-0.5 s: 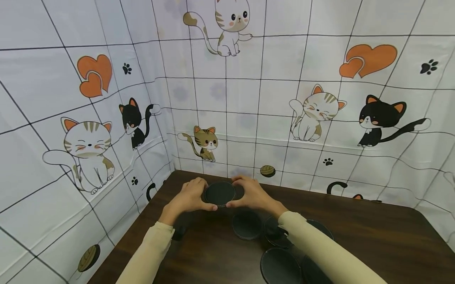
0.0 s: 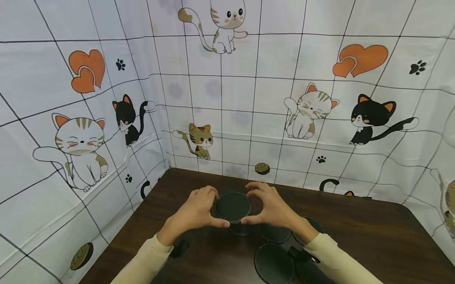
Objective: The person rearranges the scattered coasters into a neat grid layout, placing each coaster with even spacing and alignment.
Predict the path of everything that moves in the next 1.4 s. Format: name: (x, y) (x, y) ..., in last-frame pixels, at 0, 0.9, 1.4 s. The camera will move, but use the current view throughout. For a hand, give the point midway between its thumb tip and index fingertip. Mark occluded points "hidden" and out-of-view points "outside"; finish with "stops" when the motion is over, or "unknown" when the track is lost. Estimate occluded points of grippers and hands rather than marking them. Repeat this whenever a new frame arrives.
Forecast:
round black coaster: (233, 207) (237, 252) (237, 256)
left hand: (226, 212) (229, 257) (228, 261)
right hand: (245, 209) (249, 254) (247, 258)

